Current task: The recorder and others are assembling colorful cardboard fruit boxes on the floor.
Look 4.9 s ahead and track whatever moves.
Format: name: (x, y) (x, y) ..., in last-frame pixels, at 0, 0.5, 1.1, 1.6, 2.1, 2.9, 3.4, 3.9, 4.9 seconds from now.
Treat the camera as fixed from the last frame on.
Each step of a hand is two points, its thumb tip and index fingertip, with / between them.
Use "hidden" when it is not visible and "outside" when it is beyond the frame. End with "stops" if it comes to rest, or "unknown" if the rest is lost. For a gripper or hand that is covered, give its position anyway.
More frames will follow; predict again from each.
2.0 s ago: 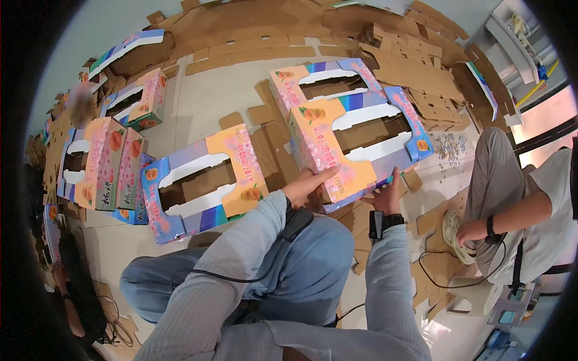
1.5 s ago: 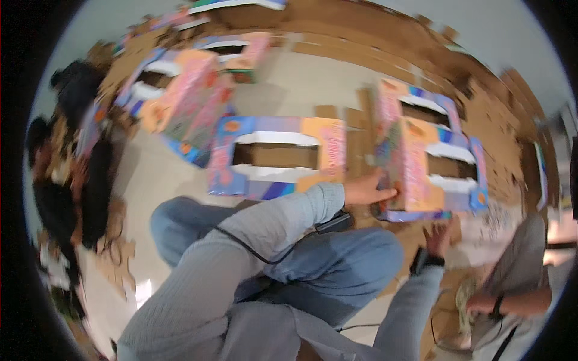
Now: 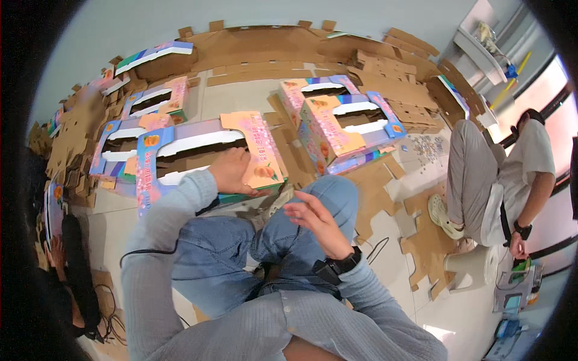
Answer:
colorful cardboard peach box: (208, 157) (223, 156) (224, 157) (225, 155) (225, 156) (227, 156) (221, 151) (227, 150) (231, 149)
left hand: (253, 191)/(247, 158) (275, 173)/(262, 143) (269, 172)/(259, 148) (268, 175)/(259, 150) (268, 172)/(256, 150) (264, 171)/(257, 148) (263, 162)/(252, 139) (259, 164)/(257, 163) (260, 165)/(258, 170)
right hand: (304, 209)/(297, 194) (289, 205)/(283, 196) (288, 208)/(281, 201) (281, 207)/(274, 199) (267, 183)/(261, 179) (462, 108)/(482, 96) (277, 169)/(282, 172) (260, 175)/(285, 170) (259, 174)/(285, 173)

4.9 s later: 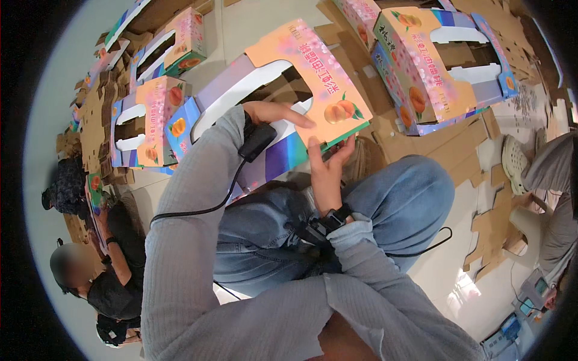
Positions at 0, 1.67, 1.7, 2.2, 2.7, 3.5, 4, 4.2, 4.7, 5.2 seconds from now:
colorful cardboard peach box: (264, 104) (263, 106) (263, 105) (263, 105) (259, 104) (256, 114) (254, 121) (288, 77) outside (464, 50)
left hand: (312, 126)/(312, 121) (311, 134)/(273, 119) (308, 138)/(274, 125) (297, 152)/(292, 144) (294, 152)/(304, 138) (295, 155)/(267, 131) (278, 191)/(251, 168) (264, 195)/(226, 181) (294, 176)/(268, 157) (300, 177)/(278, 156)
right hand: (311, 143)/(352, 130) (320, 142)/(301, 139) (318, 143)/(301, 140) (311, 149)/(303, 143) (313, 148)/(307, 142) (304, 163)/(309, 154) (313, 170)/(305, 158) (339, 146)/(323, 133) (511, 101)/(475, 72) (498, 110)/(474, 100)

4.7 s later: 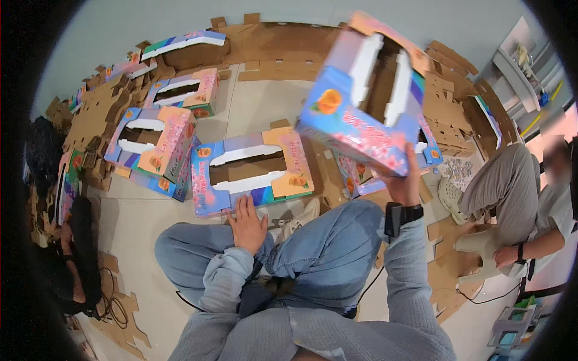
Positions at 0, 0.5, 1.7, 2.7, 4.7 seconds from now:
colorful cardboard peach box: (370, 92) (392, 132) (277, 89) (265, 92) (144, 135)
left hand: (265, 217)/(249, 197) (268, 221)/(255, 201) (259, 125)/(249, 122) (218, 137)/(229, 131) (277, 230)/(274, 215)
right hand: (412, 146)/(392, 138) (417, 166)/(401, 166) (294, 151)/(304, 144) (302, 151)/(304, 149) (447, 178)/(432, 179)

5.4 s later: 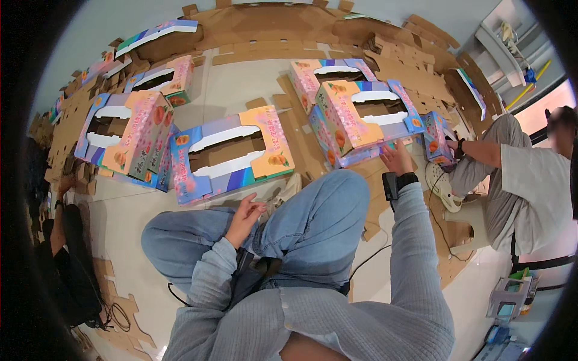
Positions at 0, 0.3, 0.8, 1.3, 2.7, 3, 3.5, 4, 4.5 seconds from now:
colorful cardboard peach box: (122, 129) (122, 129) (122, 129) (122, 129) (118, 128) (125, 129) (227, 126) (224, 133) (225, 138)
left hand: (259, 208)/(257, 194) (260, 208)/(257, 194) (260, 208)/(258, 194) (261, 208)/(259, 194) (149, 144)/(130, 125) (153, 148)/(134, 123) (225, 193)/(225, 154) (207, 191)/(213, 164) (174, 165)/(187, 158)
right hand: (400, 137)/(392, 139) (394, 137)/(388, 139) (389, 145)/(381, 148) (394, 143)/(388, 143) (348, 127)/(358, 110) (340, 148)/(347, 119) (308, 143)/(314, 124) (295, 151)/(298, 141) (292, 154)/(293, 145)

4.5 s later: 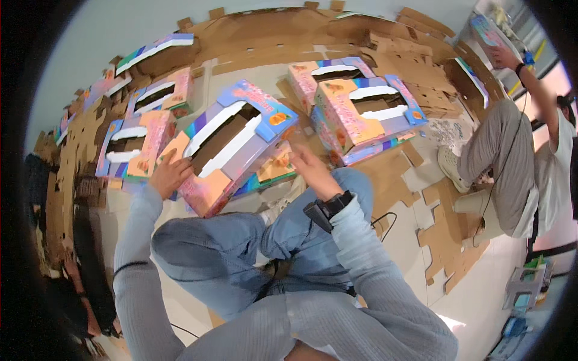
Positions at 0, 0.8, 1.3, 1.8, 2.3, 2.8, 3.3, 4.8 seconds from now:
colorful cardboard peach box: (228, 144) (228, 149) (243, 141) (235, 146) (221, 148) (226, 146) (225, 148) (226, 152)
left hand: (180, 174)/(192, 166) (233, 192)/(237, 153) (245, 190)/(244, 150) (235, 192)/(230, 155) (225, 181)/(221, 147) (221, 115)/(214, 118) (239, 191)/(227, 160) (264, 188)/(249, 148)
right hand: (292, 155)/(294, 146) (299, 148)/(308, 139) (346, 130)/(349, 124) (274, 181)/(260, 141) (251, 178)/(239, 141) (236, 108)/(245, 109) (274, 172)/(267, 140) (270, 179)/(266, 148)

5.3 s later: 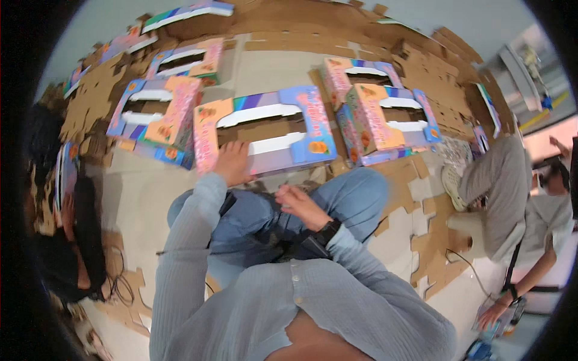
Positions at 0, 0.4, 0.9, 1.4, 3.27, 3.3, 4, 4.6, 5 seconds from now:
left hand: (253, 179)/(247, 142) (255, 171)/(244, 136) (256, 171)/(243, 137) (258, 175)/(248, 140) (277, 157)/(271, 133) (279, 155)/(272, 133) (294, 164)/(299, 161) (293, 165)/(297, 159) (295, 165)/(294, 150)
right hand: (284, 192)/(278, 190) (309, 174)/(300, 173) (313, 173)/(304, 173) (291, 170)/(284, 171) (300, 168)/(293, 134) (300, 168)/(293, 134) (298, 177)/(294, 142) stops

